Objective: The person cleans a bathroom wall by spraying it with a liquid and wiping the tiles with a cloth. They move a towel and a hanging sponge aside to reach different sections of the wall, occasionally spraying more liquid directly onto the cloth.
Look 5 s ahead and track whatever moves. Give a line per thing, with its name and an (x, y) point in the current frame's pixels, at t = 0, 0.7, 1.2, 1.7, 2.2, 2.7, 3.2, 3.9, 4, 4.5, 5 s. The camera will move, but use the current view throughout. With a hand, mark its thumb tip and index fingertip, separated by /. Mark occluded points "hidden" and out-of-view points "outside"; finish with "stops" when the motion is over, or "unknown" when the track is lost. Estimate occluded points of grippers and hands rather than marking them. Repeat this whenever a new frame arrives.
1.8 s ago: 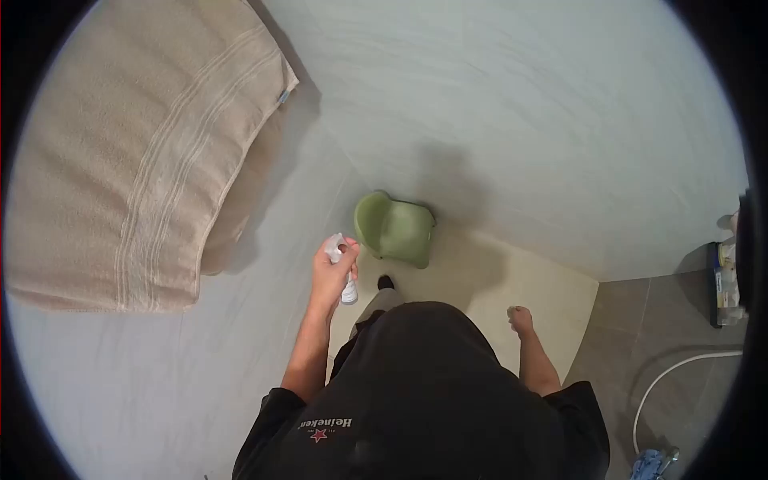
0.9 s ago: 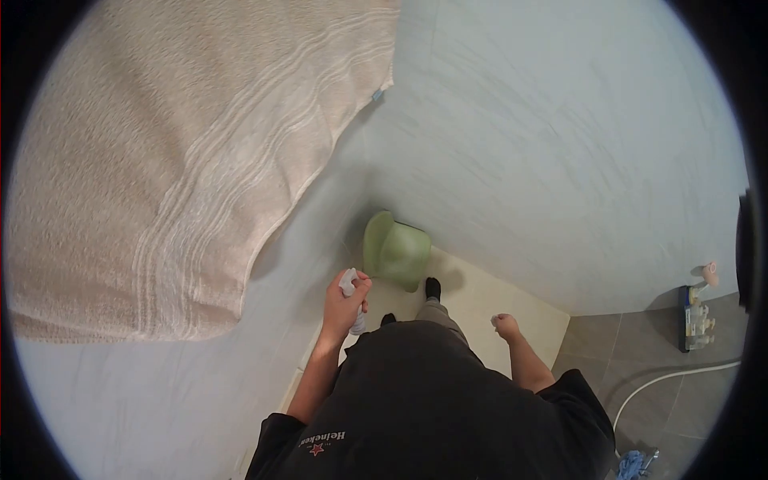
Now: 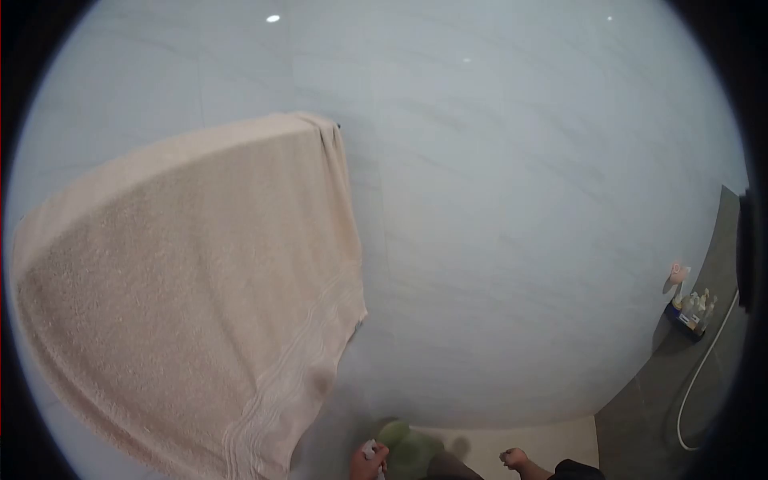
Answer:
small clear spray bottle: (373, 457) (387, 334) (434, 113) (383, 99) (406, 82) (391, 45) (434, 70) (377, 191) (379, 209) (374, 220) (376, 225)
small white cloth: (504, 460) (479, 369) (584, 193) (569, 129) (568, 124) (567, 123) (567, 115) outside outside (428, 1) (371, 93)
left hand: (388, 447)/(380, 443) (404, 322)/(400, 320) (451, 110)/(449, 104) (404, 88)/(399, 83) (425, 77)/(420, 75) (404, 30)/(398, 36) (452, 65)/(440, 66) (395, 187)/(391, 181) (393, 204)/(390, 200) (388, 216)/(383, 214) (390, 224)/(381, 211)
right hand: (498, 457)/(502, 460) (485, 361)/(478, 360) (594, 198)/(596, 183) (572, 135)/(569, 123) (574, 132)/(568, 118) (572, 131)/(565, 117) (571, 122)/(564, 109) outside outside outside (389, 115)/(356, 86)

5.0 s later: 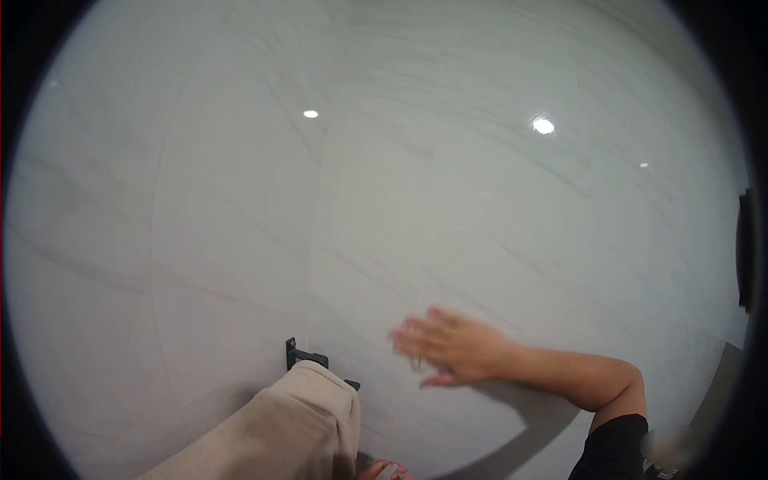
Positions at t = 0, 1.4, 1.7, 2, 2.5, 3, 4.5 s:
small white cloth: (418, 358) hidden (592, 106) (486, 102) (533, 112) (572, 124) (537, 171)
left hand: (403, 475)/(394, 458) (396, 472)/(392, 469) (393, 473)/(389, 469) (404, 469)/(400, 466) (420, 464)/(417, 461) (428, 464)/(425, 461) (451, 471)/(449, 467)
right hand: (435, 390)/(401, 346) (416, 119)/(429, 80) (567, 96)/(599, 87) (468, 112)/(489, 76) (481, 73)/(511, 54) (558, 130)/(575, 99) (522, 231)/(532, 172)

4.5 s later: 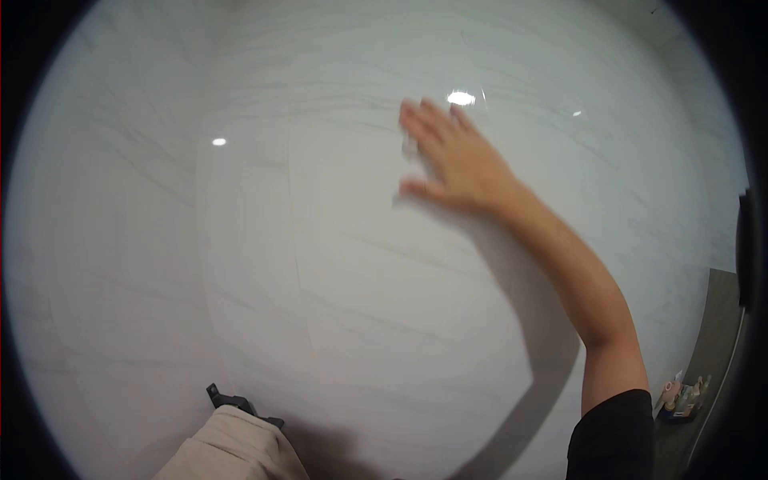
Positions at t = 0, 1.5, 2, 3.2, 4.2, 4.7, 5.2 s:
small white cloth: (412, 146) (310, 357) hidden (429, 460) (496, 453) (428, 467) (453, 379)
right hand: (408, 224)/(405, 150) (327, 377)/(292, 317) (280, 356)/(254, 305) (438, 472)/(438, 445) (491, 462)/(500, 439) (434, 473)/(427, 454) (447, 389)/(457, 367)

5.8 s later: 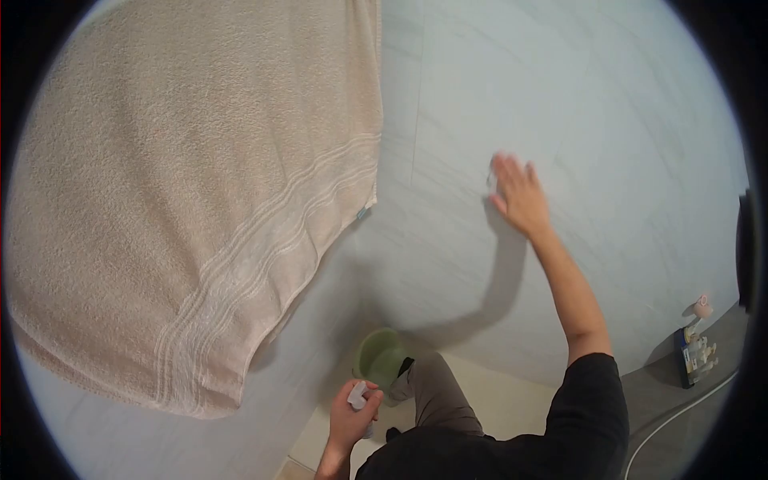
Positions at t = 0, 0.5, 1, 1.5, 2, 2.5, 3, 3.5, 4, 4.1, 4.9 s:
small clear spray bottle: (359, 401) (358, 398) (357, 417) (358, 393) (341, 398) (348, 393) (353, 383) (359, 378) (328, 426) (328, 428) (390, 409)
small white cloth: (493, 180) (463, 172) (455, 160) (423, 46) (394, 190) (445, 3) outside (407, 99) (400, 199) (416, 214) (576, 303)
left hand: (380, 394)/(375, 389) (377, 391)/(372, 388) (375, 406)/(370, 403) (377, 384)/(372, 381) (359, 391)/(354, 388) (367, 386)/(362, 383) (365, 373)/(357, 367) (375, 366)/(368, 359) (334, 409)/(325, 401) (334, 409)/(331, 406) (412, 401)/(408, 397)
right hand: (495, 193)/(499, 158) (464, 189)/(465, 154) (459, 170)/(459, 135) (420, 60)/(430, 21) (397, 202)/(385, 170) (440, 18)/outside outside (377, 84)/(376, 39) (406, 215)/(389, 181) (424, 230)/(407, 198) (590, 290)/(574, 279)

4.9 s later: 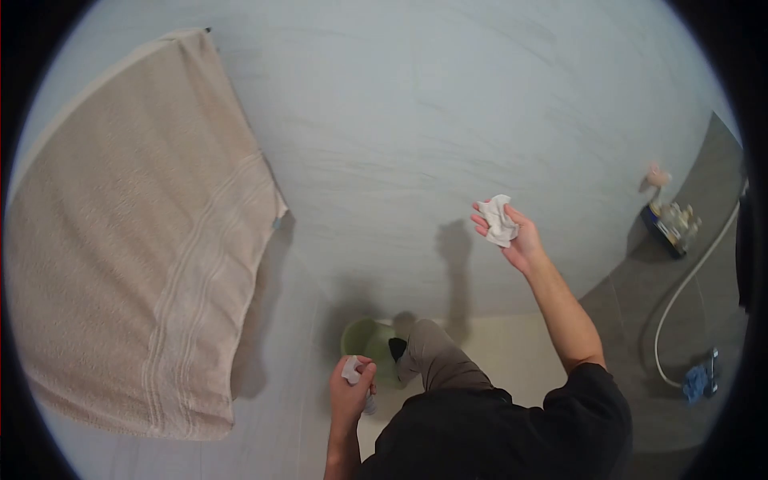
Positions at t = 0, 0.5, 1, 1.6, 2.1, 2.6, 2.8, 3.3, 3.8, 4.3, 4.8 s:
small clear spray bottle: (356, 380) (402, 378) (509, 298) (545, 118) (545, 98) (553, 98) (509, 119) (507, 170) (500, 211) (473, 312) (443, 333)
small white cloth: (498, 221) (538, 232) (540, 267) hidden hidden hidden hidden (561, 345) (563, 345) (587, 218) (501, 146)
left hand: (373, 367)/(368, 364) (418, 364)/(412, 361) (503, 227)/(502, 223) (553, 93)/(541, 90) (553, 72)/(546, 81) (562, 85)/(551, 90) (516, 86)/(509, 96) (515, 148)/(508, 155) (503, 188)/(497, 191) (476, 289)/(471, 292) (445, 312)/(440, 315)
right hand: (507, 203)/(487, 200) (555, 212)/(526, 205) (541, 261)/(533, 258) (561, 327)/(558, 325) (562, 335)/(560, 335) (559, 342)/(558, 343) (559, 345)/(558, 345) (557, 347)/(557, 347) (560, 346)/(561, 347) (594, 216)/(588, 213) (494, 158)/(512, 136)

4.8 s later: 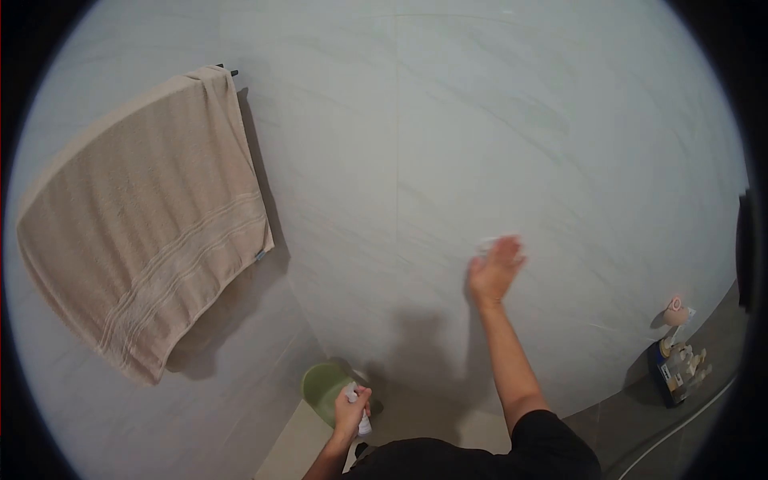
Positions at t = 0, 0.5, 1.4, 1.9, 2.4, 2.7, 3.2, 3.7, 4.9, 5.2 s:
small clear spray bottle: (359, 408) (340, 382) (387, 295) (406, 275) (391, 323) (348, 359) (329, 380) (281, 342) (269, 335) (268, 334)
small white cloth: (490, 246) (548, 147) (549, 360) outside (556, 376) (586, 240) (414, 271) (489, 181) (484, 184) (482, 186)
left hand: (369, 390)/(366, 391) (352, 369)/(350, 371) (411, 294)/(399, 296) (428, 264)/(417, 272) (409, 319)/(404, 318) (366, 353)/(362, 352) (345, 372)/(341, 372) (278, 336)/(294, 335) (262, 311)/(275, 332) (260, 308)/(271, 331)
right hand: (480, 257)/(504, 237) (529, 159)/(560, 130) (555, 360)/(555, 351) (493, 477)/(485, 477) (567, 378)/(568, 368) (582, 240)/(600, 229) (406, 288)/(406, 264) (471, 188)/(504, 163) stops

